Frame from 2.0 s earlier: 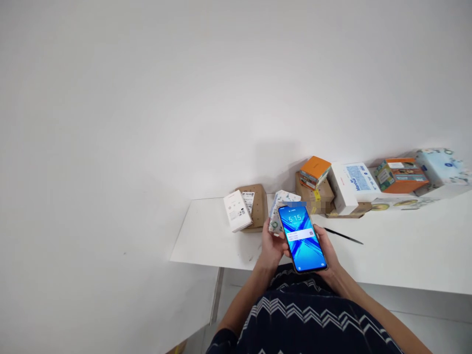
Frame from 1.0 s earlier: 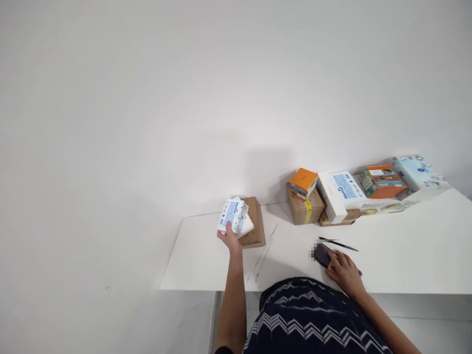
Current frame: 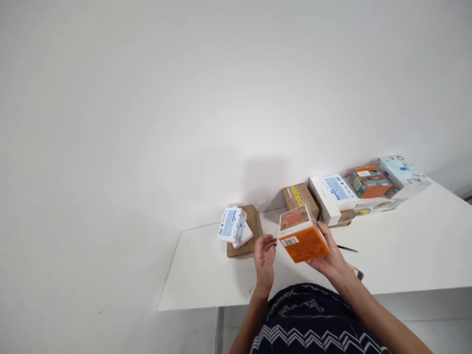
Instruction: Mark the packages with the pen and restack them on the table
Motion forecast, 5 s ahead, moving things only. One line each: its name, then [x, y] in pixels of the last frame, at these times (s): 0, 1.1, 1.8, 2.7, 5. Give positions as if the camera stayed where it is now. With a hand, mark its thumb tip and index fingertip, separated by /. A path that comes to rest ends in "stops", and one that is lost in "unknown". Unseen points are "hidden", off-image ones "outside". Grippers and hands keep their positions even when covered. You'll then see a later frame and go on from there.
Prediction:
small orange printed box: [302, 236] [285, 243] [291, 243] [295, 242] [278, 240]
black pen: [347, 248] [347, 248] [347, 248] [347, 248] [334, 238]
left hand: [272, 245]/[269, 237] [291, 261]/[262, 229] [298, 263]/[267, 228] [301, 267]/[268, 226] [287, 257]/[265, 232]
right hand: [311, 224]/[300, 224] [310, 231]/[295, 228] [301, 239]/[291, 238] [309, 235]/[298, 233] [339, 247]/[339, 247]

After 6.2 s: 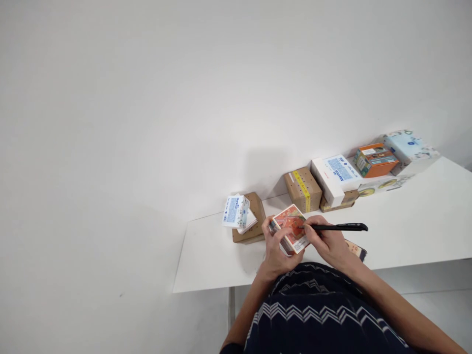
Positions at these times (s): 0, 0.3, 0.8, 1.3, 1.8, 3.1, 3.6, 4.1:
smartphone: [355, 251] [355, 251] [355, 251] [355, 251] [332, 243] [291, 245] [295, 245] [299, 244]
small orange printed box: [291, 229] [290, 229] [286, 226] [284, 225] [279, 222] hidden hidden [281, 213]
black pen: [334, 227] [332, 226] [352, 217] [353, 225] stops
left hand: [299, 247]/[290, 230] [299, 248]/[290, 231] [293, 244]/[283, 227] [292, 243]/[279, 227] [288, 239]/[274, 224] unknown
right hand: [306, 226]/[305, 231] [305, 226]/[305, 232] [335, 214]/[332, 223] [333, 225]/[333, 229] [335, 248]/[330, 234] [302, 230]/[282, 243] [303, 230]/[281, 236] [305, 230]/[283, 235]

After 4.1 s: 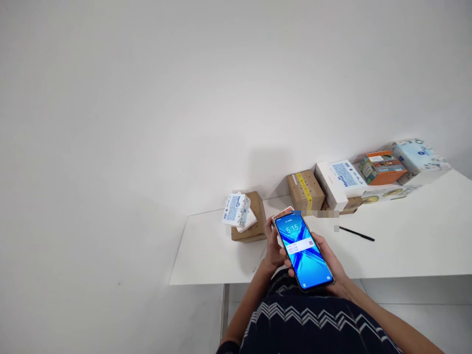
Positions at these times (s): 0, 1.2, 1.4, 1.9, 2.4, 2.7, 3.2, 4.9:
smartphone: [303, 250] [336, 241] [335, 239] [335, 240] [375, 266] stops
small orange printed box: [282, 215] [270, 198] [270, 204] stops
brown dotted cardboard box with yellow tape: [305, 192] [305, 192] [306, 189] [295, 195] [292, 212] [298, 225] stops
left hand: [296, 242]/[286, 226] [278, 208]/[280, 197] [306, 195]/[305, 185] [309, 204]/[305, 191] [257, 210]/[257, 196] [255, 218]/[258, 204] [253, 209]/[260, 200] [261, 203]/[258, 194]
right hand: [306, 233]/[284, 237] [332, 253]/[327, 241] [331, 253]/[327, 241] [327, 250]/[327, 240] [333, 224]/[322, 224] [338, 223]/[328, 210] [333, 227]/[325, 214] unknown

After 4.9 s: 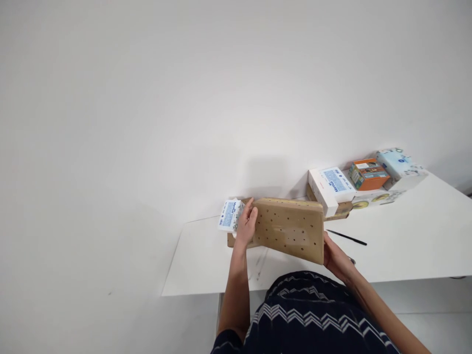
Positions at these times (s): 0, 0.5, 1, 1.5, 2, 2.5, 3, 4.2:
black pen: [347, 237] [347, 237] [347, 237] [347, 237] [347, 237] [347, 237] [347, 237] [318, 215]
brown dotted cardboard box with yellow tape: [287, 228] [290, 219] [293, 227] [292, 228] [291, 230] [283, 224] [286, 222] [292, 221]
left hand: [256, 207]/[254, 198] [251, 209]/[251, 201] [261, 218]/[256, 201] [272, 229]/[267, 209] [285, 264]/[268, 212] [280, 237]/[262, 211] [293, 240]/[273, 218] [293, 232]/[296, 228]

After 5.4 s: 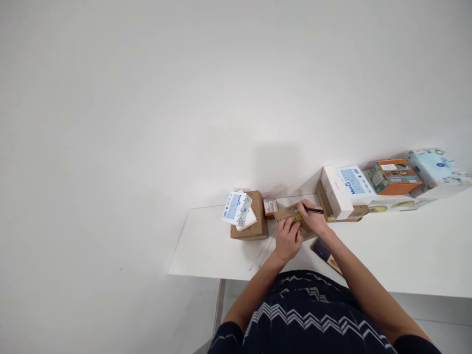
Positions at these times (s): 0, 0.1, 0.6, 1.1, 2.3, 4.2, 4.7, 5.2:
smartphone: [327, 256] [327, 256] [327, 256] [327, 256] [327, 256] [308, 240] [307, 242] [317, 244]
black pen: [311, 209] [311, 209] [312, 209] [312, 209] hidden [349, 245] stops
brown dotted cardboard box with yellow tape: [296, 221] [296, 221] [296, 221] [296, 221] [299, 221] hidden hidden [288, 216]

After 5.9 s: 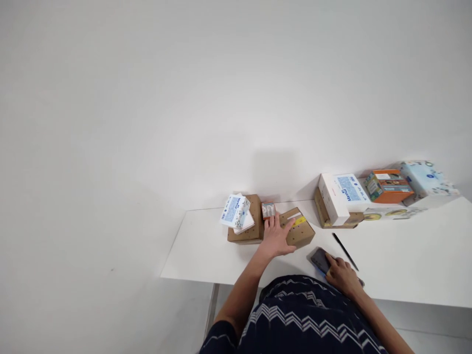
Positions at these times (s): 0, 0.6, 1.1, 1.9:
brown dotted cardboard box with yellow tape: [296, 228] [293, 234] [265, 199] [289, 203]
left hand: [296, 251]/[294, 219] [297, 254]/[288, 222] [275, 205]/[257, 189] [295, 201]/[281, 188]
right hand: [329, 273]/[325, 253] [325, 264]/[320, 250] stops

